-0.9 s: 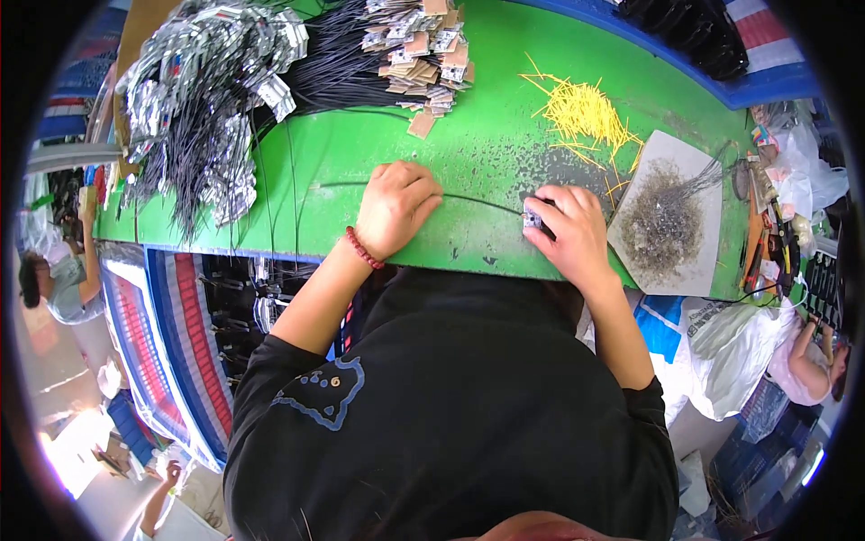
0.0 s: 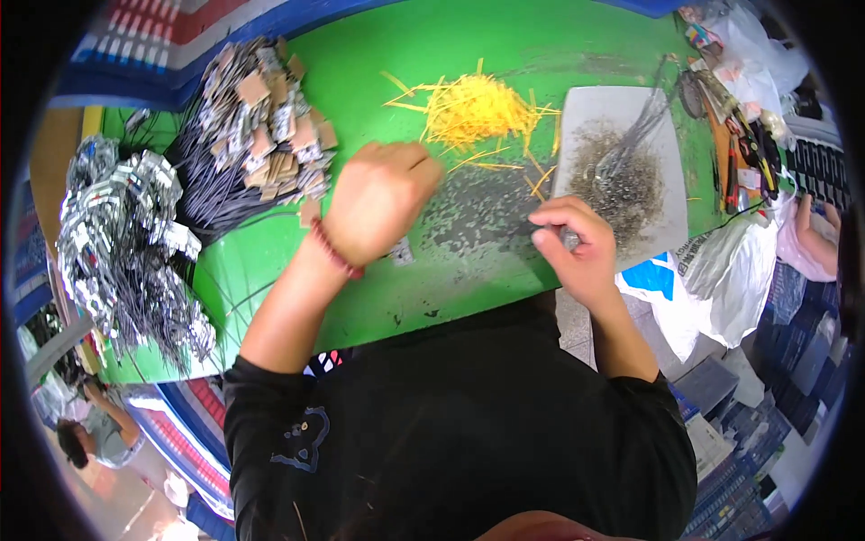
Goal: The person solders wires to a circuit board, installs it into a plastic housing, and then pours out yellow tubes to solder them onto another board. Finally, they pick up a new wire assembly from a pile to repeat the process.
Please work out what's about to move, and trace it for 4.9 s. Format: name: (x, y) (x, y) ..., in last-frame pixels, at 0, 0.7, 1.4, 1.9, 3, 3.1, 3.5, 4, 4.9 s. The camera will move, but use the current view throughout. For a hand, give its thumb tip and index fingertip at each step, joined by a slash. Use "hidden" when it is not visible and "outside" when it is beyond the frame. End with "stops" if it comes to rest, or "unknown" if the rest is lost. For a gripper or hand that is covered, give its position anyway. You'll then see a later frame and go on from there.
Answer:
yellow and black soldering iron: (760, 135) (751, 149) (705, 238) (700, 219) (475, 292) (465, 298) (447, 312) (469, 309) (648, 248)
short yellow wire: hidden hidden hidden (422, 206) (392, 268) (393, 266) (393, 263) (393, 263) hidden
left hand: (417, 188)/(420, 179) (472, 105)/(474, 102) (456, 154)/(459, 146) (410, 212)/(409, 206) (385, 272)/(381, 274) (388, 270)/(384, 272) (386, 266)/(382, 271) (386, 265)/(382, 271) (502, 164)/(501, 154)
right hand: (530, 234)/(531, 221) (731, 131)/(730, 130) (692, 222)/(692, 213) (676, 196)/(678, 192) (486, 265)/(491, 243) (480, 270)/(487, 249) (466, 282)/(477, 258) (487, 285)/(500, 256) (633, 231)/(637, 216)

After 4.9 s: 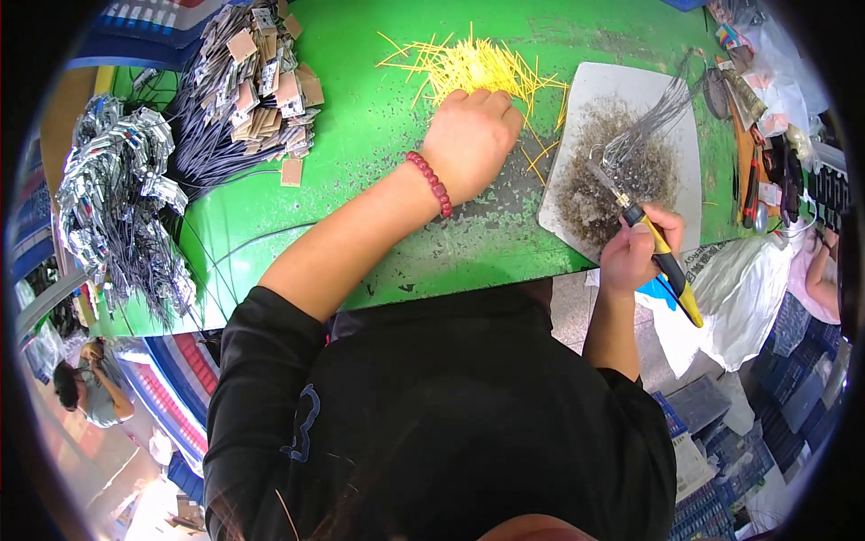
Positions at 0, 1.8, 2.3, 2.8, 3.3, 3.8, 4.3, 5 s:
yellow and black soldering iron: (655, 243) (484, 247) (463, 229) (471, 209) (474, 209) (482, 214) (501, 190) (381, 193)
short yellow wire: hidden (370, 229) (353, 250) stops
bunch of silver metal parts with black cables: hidden hidden hidden hidden (88, 252) (80, 301) (130, 199) (236, 140)
left hand: (505, 137)/(505, 126) (370, 224)/(366, 226) (326, 237)/(317, 240) (128, 250)/(126, 251) (105, 249)/(86, 250) (83, 295)/(79, 295) (183, 267)/(165, 261) (261, 149)/(261, 130)
right hand: (641, 227)/(648, 211) (456, 250)/(467, 210) (422, 210)/(413, 193) (441, 202)/(437, 176) (442, 196)/(438, 170) (448, 200)/(444, 170) (390, 177)/(397, 82) (333, 202)/(304, 186)

